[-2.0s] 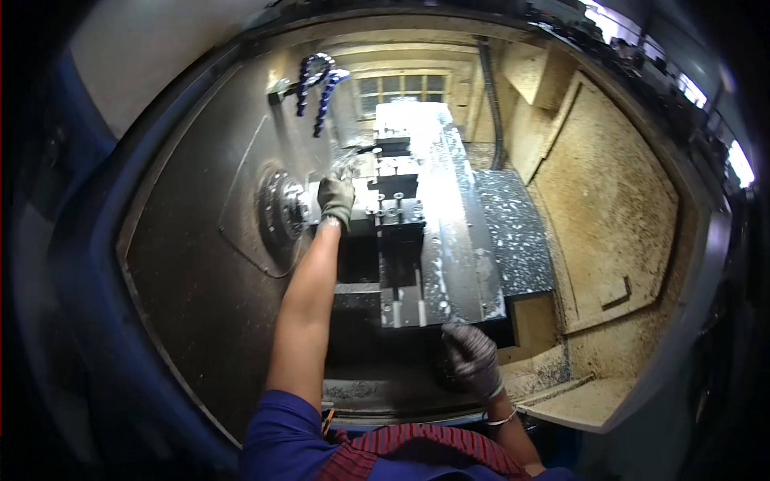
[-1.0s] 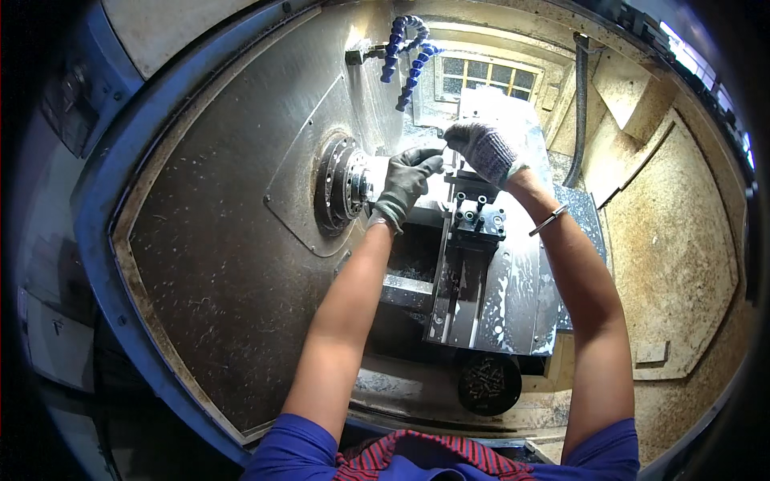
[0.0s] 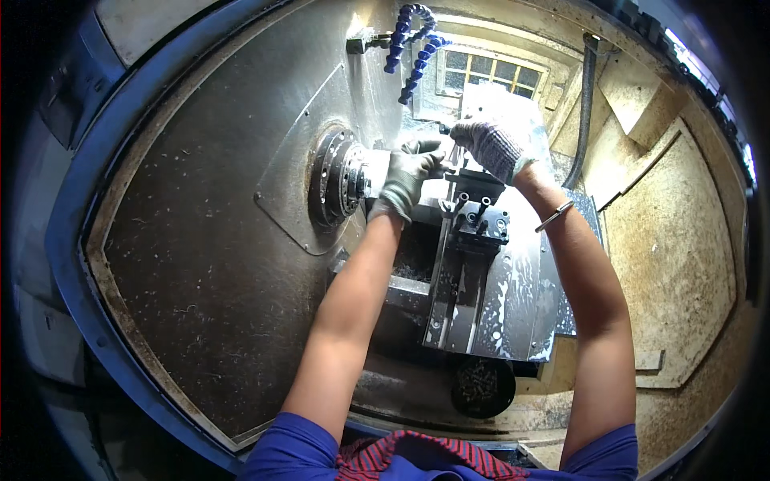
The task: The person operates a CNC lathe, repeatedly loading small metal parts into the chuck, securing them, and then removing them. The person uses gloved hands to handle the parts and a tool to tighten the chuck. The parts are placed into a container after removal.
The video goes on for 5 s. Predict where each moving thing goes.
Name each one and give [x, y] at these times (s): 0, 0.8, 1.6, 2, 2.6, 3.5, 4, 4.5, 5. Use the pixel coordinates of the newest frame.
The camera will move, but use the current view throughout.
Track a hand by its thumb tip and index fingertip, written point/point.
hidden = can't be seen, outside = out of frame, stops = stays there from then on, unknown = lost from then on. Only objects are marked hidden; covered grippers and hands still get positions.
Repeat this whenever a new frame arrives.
L-shaped metal hex key: [438, 156] [449, 159] hidden hidden [441, 166] [454, 156] hidden hidden hidden
left hand: [441, 155]/[442, 145] [445, 161]/[451, 144] [437, 198]/[447, 193] [439, 196]/[445, 197] [439, 178]/[441, 161] [456, 163]/[460, 161] stops
right hand: [464, 142]/[465, 139] [458, 153]/[449, 152] [480, 128]/[478, 128] [475, 139]/[473, 138] [463, 146]/[463, 143] [473, 122]/[472, 119] [461, 127]/[462, 122] [466, 124]/[467, 118] [469, 127]/[472, 120]

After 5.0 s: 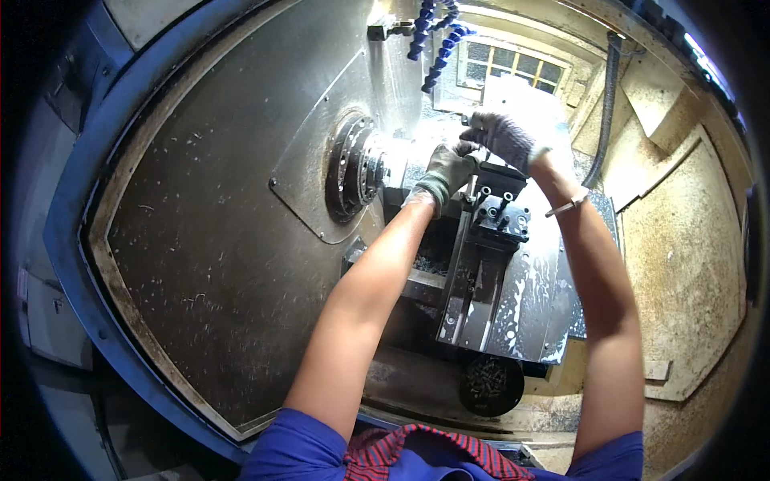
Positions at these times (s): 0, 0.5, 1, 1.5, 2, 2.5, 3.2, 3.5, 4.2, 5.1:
L-shaped metal hex key: hidden [452, 167] hidden hidden hidden hidden [458, 135] [452, 131] [450, 127] [458, 182]
left hand: [476, 156]/[477, 154] [451, 173]/[458, 166] [456, 167]/[456, 164] [464, 169]/[462, 165] [454, 155]/[452, 155] [454, 157]/[451, 153] [451, 133]/[462, 146] [443, 124]/[455, 132] [447, 121]/[457, 129] [454, 177]/[458, 184]
right hand: [491, 119]/[494, 113] [485, 368]/[489, 360] [488, 420]/[491, 414] [484, 420]/[486, 414] [481, 421]/[486, 410] [489, 423]/[493, 415] [488, 417]/[491, 412] [484, 410]/[488, 405] [483, 406]/[485, 400] [479, 424]/[478, 419]

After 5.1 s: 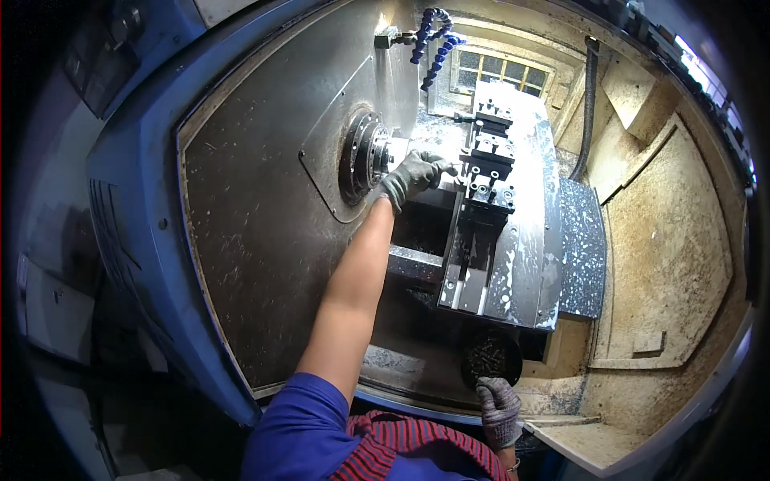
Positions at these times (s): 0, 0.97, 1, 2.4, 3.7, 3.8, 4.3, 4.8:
L-shaped metal hex key: [454, 168] [451, 173] [452, 173] hidden [528, 290] [536, 297] [529, 320] [483, 303]
left hand: [450, 164]/[453, 170] [451, 169]/[453, 171] [450, 169]/[452, 171] [464, 182]/[464, 180] [505, 322]/[514, 309] [514, 328]/[521, 310] [501, 345]/[514, 334] [484, 328]/[485, 327]
right hand: [484, 390]/[483, 385] [483, 389]/[483, 384] [483, 389]/[484, 384] [451, 411]/[452, 402] [495, 325]/[503, 297] [498, 329]/[507, 303] [494, 388]/[505, 369] unknown

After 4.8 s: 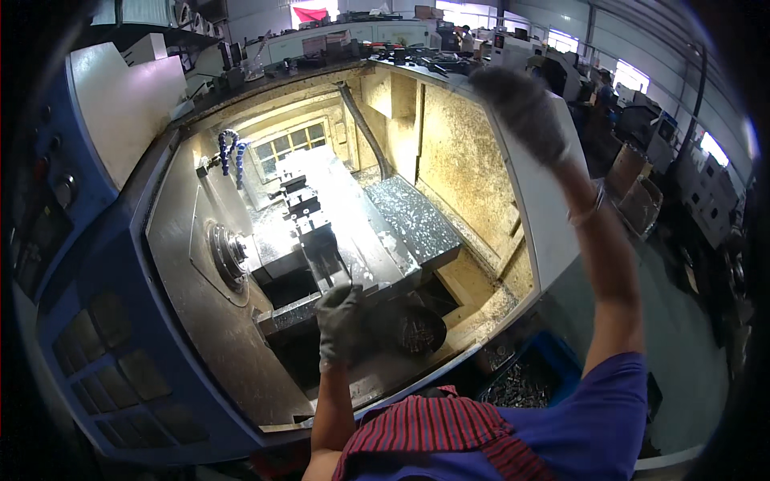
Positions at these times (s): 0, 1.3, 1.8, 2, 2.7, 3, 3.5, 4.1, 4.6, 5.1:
L-shaped metal hex key: [348, 275] [315, 355] [313, 286] [336, 278] [346, 287] [363, 284] [331, 301] [342, 298] [344, 301] [363, 295]
left hand: [361, 288]/[363, 289] [325, 367]/[321, 360] [327, 298]/[326, 292] [347, 289]/[345, 284] [355, 296]/[356, 292] [357, 299]/[358, 297] [358, 302]/[358, 301] [354, 307]/[353, 305] [349, 310]/[347, 308] [363, 305]/[362, 303]
right hand: [486, 93]/[478, 82] [412, 34]/[405, 28] [284, 183]/[282, 178] [328, 72]/[329, 70] [480, 74]/[460, 69] [470, 76]/[453, 69] [477, 85]/[472, 76] [483, 104]/[473, 90] [471, 90]/[458, 86] [494, 70]/[484, 62]

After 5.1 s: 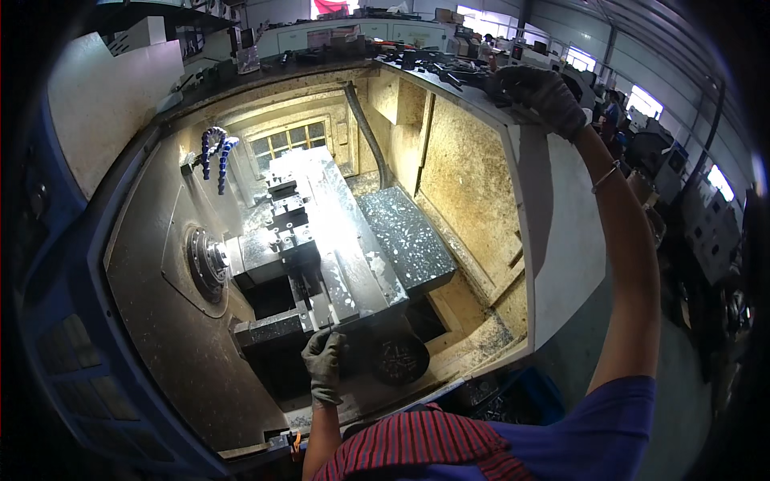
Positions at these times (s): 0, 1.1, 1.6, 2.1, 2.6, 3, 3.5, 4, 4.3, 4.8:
L-shaped metal hex key: [331, 325] hidden hidden hidden [345, 283] [329, 334] [299, 370] [284, 371] [263, 300] [258, 242]
thin dark metal pin tool: hidden hidden hidden hidden [391, 208] [507, 48] [489, 63] [421, 38] hidden hidden
left hand: [331, 335]/[330, 333] [359, 302]/[366, 292] [385, 298]/[369, 246] [377, 291]/[378, 261] [372, 266]/[366, 251] [338, 344]/[333, 329] [313, 380]/[311, 372] [305, 369]/[306, 360] [271, 305]/[271, 296] [264, 243]/[261, 237]
right hand: [503, 89]/[492, 79] [388, 270]/[369, 265] [404, 315]/[380, 310] [413, 314]/[387, 300] [443, 198]/[403, 176] [512, 38]/[505, 31] [492, 52]/[490, 49] [466, 44]/[462, 31] [287, 188]/[282, 171] [250, 231]/[258, 229]

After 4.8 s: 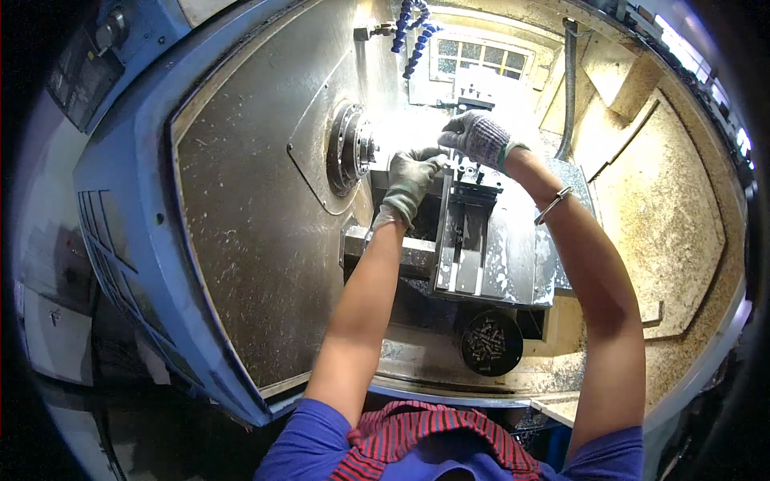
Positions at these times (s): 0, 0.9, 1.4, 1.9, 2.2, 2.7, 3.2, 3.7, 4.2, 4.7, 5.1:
left hand: [445, 161]/[443, 152] [442, 161]/[444, 152] [445, 162]/[449, 154] [444, 161]/[446, 156] [443, 160]/[447, 152] [439, 149]/[438, 143] [431, 155]/[436, 150] [426, 166]/[430, 159] [429, 158]/[437, 154] [429, 152]/[436, 150] [413, 161]/[426, 155]
right hand: [438, 141]/[447, 142] [454, 139]/[457, 142] [451, 142]/[453, 145] [442, 151]/[445, 146] [458, 141]/[457, 140] [437, 144]/[422, 128] [480, 158]/[478, 135] [487, 316]/[486, 299] [483, 326]/[480, 310] [485, 330]/[483, 312] [481, 345]/[476, 317]

